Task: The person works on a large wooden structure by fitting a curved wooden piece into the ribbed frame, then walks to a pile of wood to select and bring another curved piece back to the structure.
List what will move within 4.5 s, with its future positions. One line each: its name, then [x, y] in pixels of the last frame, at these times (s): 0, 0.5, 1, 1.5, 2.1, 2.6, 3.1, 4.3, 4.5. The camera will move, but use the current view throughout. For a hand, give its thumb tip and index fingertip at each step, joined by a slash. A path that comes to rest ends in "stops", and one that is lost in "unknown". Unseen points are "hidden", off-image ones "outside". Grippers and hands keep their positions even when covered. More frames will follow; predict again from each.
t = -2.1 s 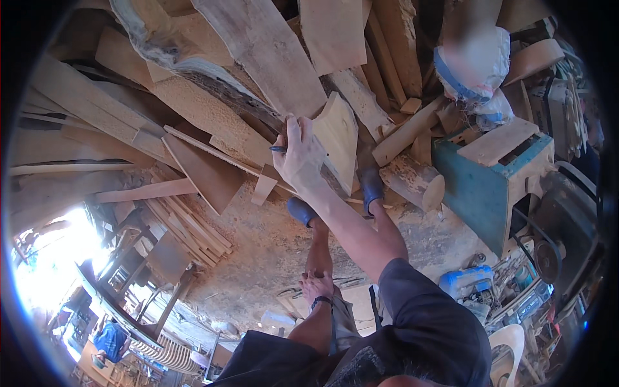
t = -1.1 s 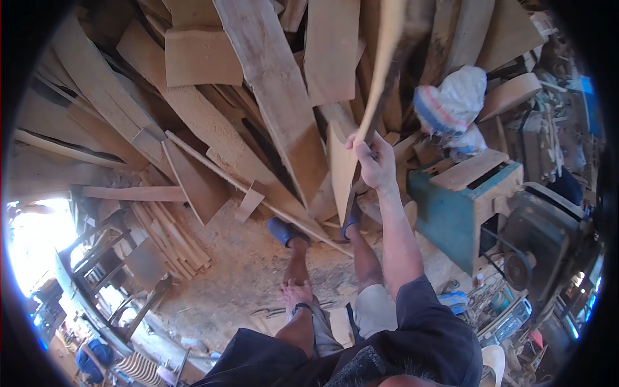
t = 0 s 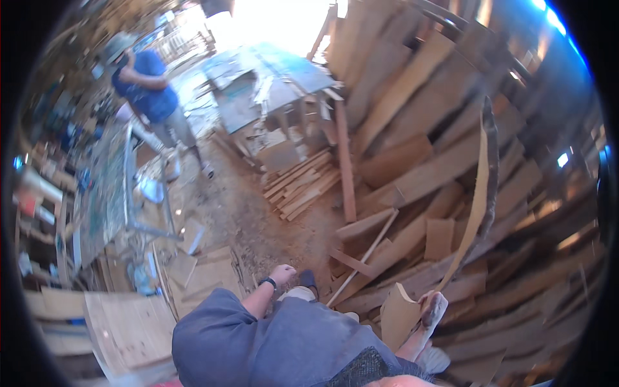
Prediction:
curved wooden piece with bark edge: [467, 237] [407, 145] [308, 81] [233, 83] [186, 71] [174, 58] [158, 55] [163, 36] [160, 33]
left hand: [292, 271]/[292, 272] [228, 271]/[232, 275] [252, 300]/[254, 304] [159, 307]/[163, 309] [220, 264]/[222, 267] [149, 198]/[154, 202] [165, 199]/[167, 203] [149, 136]/[150, 138] [151, 129]/[151, 130]
right hand: [440, 293]/[426, 301] [395, 198]/[385, 212] [316, 94]/[304, 128] [237, 105]/[239, 125] [192, 84]/[193, 100] [174, 70]/[174, 84] [158, 66]/[159, 75] [162, 47]/[164, 51] [160, 44]/[161, 49]

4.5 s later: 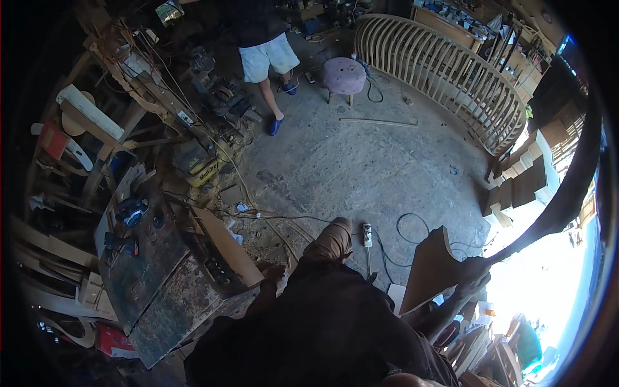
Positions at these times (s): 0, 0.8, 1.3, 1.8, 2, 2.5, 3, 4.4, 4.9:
curved wooden piece with bark edge: [530, 235] [515, 118] [470, 62] [460, 40] [457, 33] [445, 27] [441, 22] [393, 37] [390, 40]
left hand: [285, 275]/[284, 275] [326, 141]/[325, 146] [316, 161]/[316, 163] [317, 107]/[316, 111] [319, 91]/[319, 95] [331, 64]/[331, 68] [332, 54]/[331, 57] [352, 40]/[356, 42] [353, 41]/[356, 42]
right hand: [486, 267]/[472, 266] [488, 139]/[476, 148] [458, 75]/[449, 84] [445, 48]/[441, 57] [441, 41]/[437, 48] [430, 32]/[427, 36] [427, 25]/[424, 28] [384, 39]/[384, 44] [380, 44]/[379, 49]

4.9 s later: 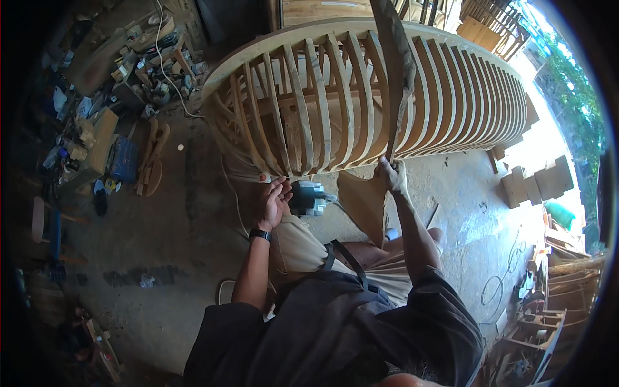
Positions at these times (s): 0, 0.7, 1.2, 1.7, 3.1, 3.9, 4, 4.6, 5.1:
curved wooden piece with bark edge: [395, 126] [389, 131] [379, 136] [377, 138] [393, 144] [378, 146] stops
left hand: [278, 185]/[283, 178] [290, 181]/[296, 174] [378, 156]/[377, 159] [374, 151]/[371, 157] [347, 136]/[346, 129] [344, 134]/[350, 130] [345, 131]/[349, 125] [345, 127]/[346, 118] [349, 131]/[347, 121]
right hand: [380, 157]/[379, 172] [374, 161]/[374, 174] [364, 179]/[370, 185] [358, 204]/[366, 199] [367, 196]/[372, 198] [360, 200]/[367, 201] stops

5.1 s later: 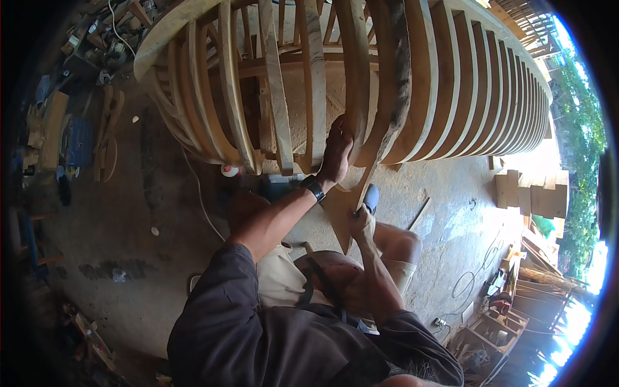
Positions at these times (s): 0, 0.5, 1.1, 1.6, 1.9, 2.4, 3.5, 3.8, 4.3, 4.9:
curved wooden piece with bark edge: [385, 135] [382, 138] [390, 139] [374, 136] [375, 136] [379, 137] [381, 141] [373, 142] stops
left hand: [351, 135]/[348, 114] [351, 139]/[346, 118] [358, 146]/[348, 118] [375, 163]/[350, 113] [380, 160]/[344, 113] [380, 164]/[343, 115] [383, 171]/[347, 120] [378, 166]/[345, 121] [373, 165]/[343, 119] [371, 165]/[344, 120]
right hand: [348, 208]/[355, 208] [347, 208]/[355, 207] [352, 209]/[359, 210] [346, 208]/[354, 209] [346, 208]/[354, 208] [347, 210]/[354, 208] [353, 216]/[360, 213] [352, 216]/[361, 214] [346, 219]/[355, 216] [344, 245]/[355, 236]

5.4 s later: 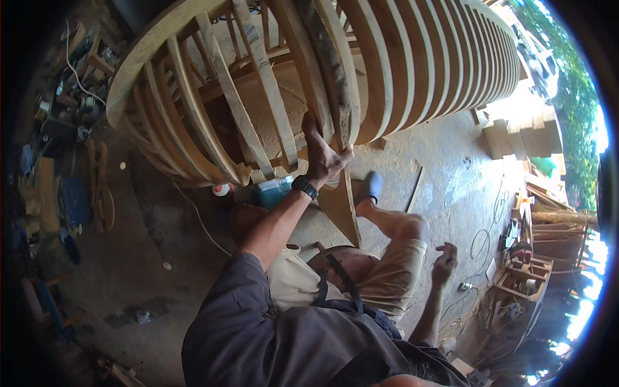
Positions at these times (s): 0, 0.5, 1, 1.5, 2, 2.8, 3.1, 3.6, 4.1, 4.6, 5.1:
curved wooden piece with bark edge: [341, 121] [331, 123] [305, 148] [332, 129] [342, 125] [356, 124] [354, 120] [356, 120] [352, 123] stops
left hand: [354, 149]/[316, 114] [343, 158]/[303, 128] [337, 170]/[305, 144] [345, 150]/[304, 118] [354, 147]/[319, 108] [357, 148]/[322, 111] [356, 147]/[322, 112] [355, 148]/[322, 114] [356, 147]/[321, 111] [328, 132]/[321, 107] [362, 151]/[323, 111]
right hand: [441, 250]/[437, 247] [388, 251]/[391, 255] [394, 217]/[400, 229] [402, 254]/[403, 258] [350, 203]/[356, 191] [339, 191]/[344, 185] [341, 191]/[345, 185] [343, 193]/[347, 188] stops

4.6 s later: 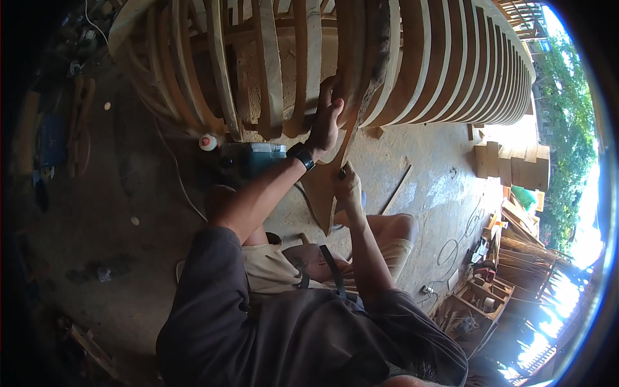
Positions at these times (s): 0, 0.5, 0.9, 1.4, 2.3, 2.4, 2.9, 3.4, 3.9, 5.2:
curved wooden piece with bark edge: [360, 104] [361, 102] [374, 107] [365, 101] [368, 84] [370, 82] [368, 84] [367, 88] [360, 86] [362, 77]
left hand: [343, 101]/[337, 76] [369, 129]/[339, 80] [371, 135]/[336, 81] [366, 118]/[338, 80] [366, 118]/[339, 79] [364, 117]/[339, 78] [362, 115]/[339, 80] [371, 130]/[330, 98] [352, 157]/[325, 128] [352, 178]/[344, 164]
right hand: [335, 169]/[341, 171] [334, 169]/[340, 170] [336, 175]/[342, 174] [332, 169]/[338, 168] [340, 144]/[348, 146] [339, 144]/[347, 146] [404, 80]/[408, 71] outside outside outside

